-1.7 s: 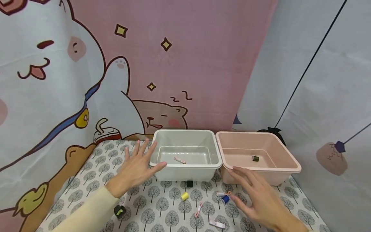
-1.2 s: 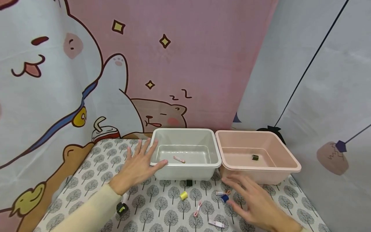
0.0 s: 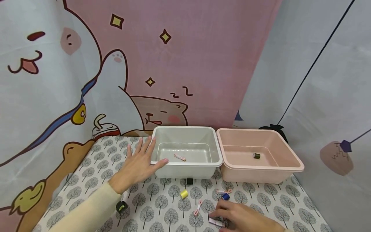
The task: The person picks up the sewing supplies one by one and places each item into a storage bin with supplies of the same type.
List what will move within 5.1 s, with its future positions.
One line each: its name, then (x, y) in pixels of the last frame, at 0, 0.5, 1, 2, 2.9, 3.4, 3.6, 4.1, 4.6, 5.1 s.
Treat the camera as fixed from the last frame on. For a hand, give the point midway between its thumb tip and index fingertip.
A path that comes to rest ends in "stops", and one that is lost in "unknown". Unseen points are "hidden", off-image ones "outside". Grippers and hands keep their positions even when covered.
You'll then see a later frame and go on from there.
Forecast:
folded white and red measuring tape: (217, 222) (217, 222) (217, 218) (221, 194) (215, 166) (207, 153) (203, 148) (194, 140) (186, 135) (189, 155)
right hand: (217, 226) (218, 224) (220, 221) (222, 196) (218, 169) (211, 154) (207, 149) (197, 140) (190, 136) (187, 134)

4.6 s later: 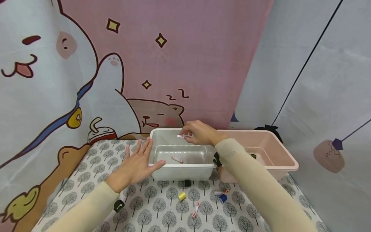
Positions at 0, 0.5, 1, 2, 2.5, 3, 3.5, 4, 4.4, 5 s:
folded white and red measuring tape: (183, 136) (187, 156) stops
right hand: (186, 137) (184, 136) (186, 136) (198, 149) (202, 159) (208, 170) (214, 182) (220, 192) (223, 194) (225, 199)

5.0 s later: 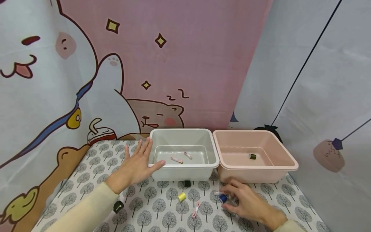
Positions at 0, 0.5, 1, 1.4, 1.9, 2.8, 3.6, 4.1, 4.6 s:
blue thread spool: (223, 198) (224, 199) (225, 201) (225, 200) (225, 197) (226, 187) (231, 169) (232, 158) (233, 148)
right hand: (225, 200) (224, 203) (226, 204) (227, 203) (226, 199) (227, 190) (232, 171) (234, 160) (236, 149)

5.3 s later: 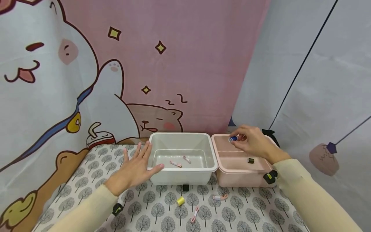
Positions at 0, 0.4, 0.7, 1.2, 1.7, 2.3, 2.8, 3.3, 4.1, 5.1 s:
blue thread spool: (233, 139) (233, 135) (233, 134) (223, 161) stops
right hand: (235, 141) (235, 137) (235, 135) (233, 135) (234, 134) (232, 138) (230, 145) (227, 157) (223, 176) (219, 192)

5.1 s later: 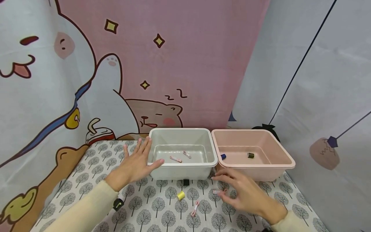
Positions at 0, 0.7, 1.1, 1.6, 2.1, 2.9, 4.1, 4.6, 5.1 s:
folded white and red measuring tape: (219, 191) (219, 191) (219, 191) (219, 191) (219, 193) (219, 190) (213, 177) (208, 166) (202, 155)
right hand: (219, 188) (220, 191) (220, 194) (220, 196) (223, 195) (222, 193) (219, 180) (214, 169) (209, 158)

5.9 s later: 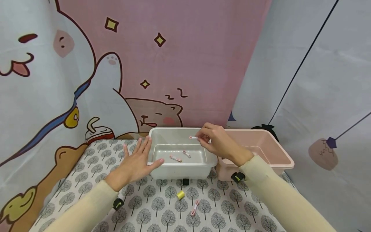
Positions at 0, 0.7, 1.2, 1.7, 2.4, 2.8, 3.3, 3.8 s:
folded white and red measuring tape: (196, 138) (189, 129) (181, 129) (178, 153) stops
right hand: (202, 139) (194, 130) (186, 131) (179, 128) (182, 130) (185, 134) (188, 142) (192, 152)

